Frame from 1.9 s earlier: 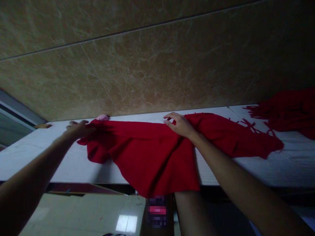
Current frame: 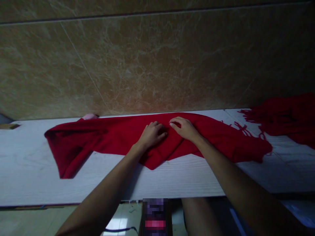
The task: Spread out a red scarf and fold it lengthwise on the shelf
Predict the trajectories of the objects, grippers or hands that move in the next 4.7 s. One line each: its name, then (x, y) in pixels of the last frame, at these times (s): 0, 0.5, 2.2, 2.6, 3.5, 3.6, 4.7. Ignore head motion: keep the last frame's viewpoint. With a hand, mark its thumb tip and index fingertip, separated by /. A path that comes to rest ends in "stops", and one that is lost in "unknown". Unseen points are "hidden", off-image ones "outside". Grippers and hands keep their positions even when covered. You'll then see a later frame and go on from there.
red fringed scarf: (157, 139) (155, 141) (124, 133) (120, 135) stops
left hand: (166, 134)/(165, 130) (163, 129)/(163, 130) (76, 102)/(85, 100) (157, 122)/(155, 115) (163, 133)/(157, 120) (164, 136)/(158, 120) (143, 122)/(142, 125)
right hand: (171, 124)/(168, 125) (170, 123)/(168, 125) (167, 130)/(165, 125) (170, 124)/(167, 120) (179, 128)/(173, 124) (181, 128)/(174, 125) (202, 115)/(200, 117)

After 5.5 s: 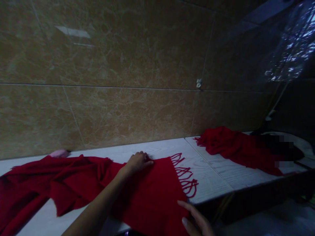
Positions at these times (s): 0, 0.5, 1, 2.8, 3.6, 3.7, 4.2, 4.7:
red fringed scarf: (94, 180) (107, 172) (101, 173) (93, 173) (98, 173) (99, 172) (101, 169) (100, 172)
left hand: (150, 162)/(147, 160) (154, 138)/(152, 138) (157, 161)/(155, 151) (153, 167)/(148, 151) (171, 200)/(170, 189) (168, 195)/(169, 190) (166, 168)/(162, 176) (167, 179)/(166, 181)

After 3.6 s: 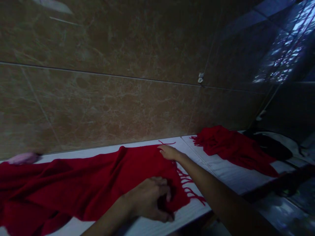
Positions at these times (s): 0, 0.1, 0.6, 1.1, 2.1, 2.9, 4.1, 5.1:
red fringed scarf: (76, 185) (78, 183) (79, 182) (79, 184) (78, 184) (83, 183) (90, 180) (89, 182)
left hand: (170, 215)/(168, 200) (166, 208)/(167, 200) (164, 176)/(159, 184) (165, 187)/(164, 189) (168, 193)/(164, 198) (161, 187)/(154, 163) (162, 184)/(154, 161) (162, 184)/(154, 162)
right hand: (160, 150)/(155, 149) (159, 149)/(154, 147) (166, 187)/(157, 167) (209, 177)/(198, 174) (215, 176)/(205, 170) (188, 161)/(178, 159) (178, 156)/(173, 160) (184, 158)/(178, 162)

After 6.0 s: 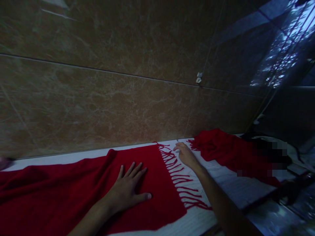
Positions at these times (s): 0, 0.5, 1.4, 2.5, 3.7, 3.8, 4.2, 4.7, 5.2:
right hand: (181, 154)/(172, 152) (182, 151)/(174, 153) (178, 147)/(175, 148) (177, 149)/(173, 150) (177, 147)/(173, 146) unknown

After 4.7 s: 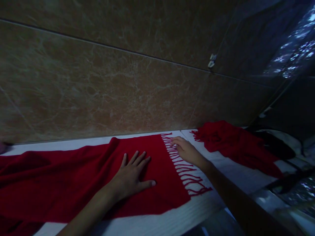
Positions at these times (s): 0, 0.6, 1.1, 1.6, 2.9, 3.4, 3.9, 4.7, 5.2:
red fringed scarf: (69, 182) (67, 184) (57, 188) (59, 183) (46, 191) (38, 195) (22, 199) (48, 193) (52, 210)
left hand: (157, 184)/(150, 158) (157, 183)/(150, 157) (122, 162)/(123, 146) outside unknown
right hand: (179, 147)/(169, 147) (225, 184)/(215, 184) (163, 195)/(160, 175) (146, 181)/(147, 164) (154, 182)/(152, 166) (153, 183)/(151, 166) (156, 184)/(154, 166) (149, 151)/(150, 142) (149, 149)/(151, 141)

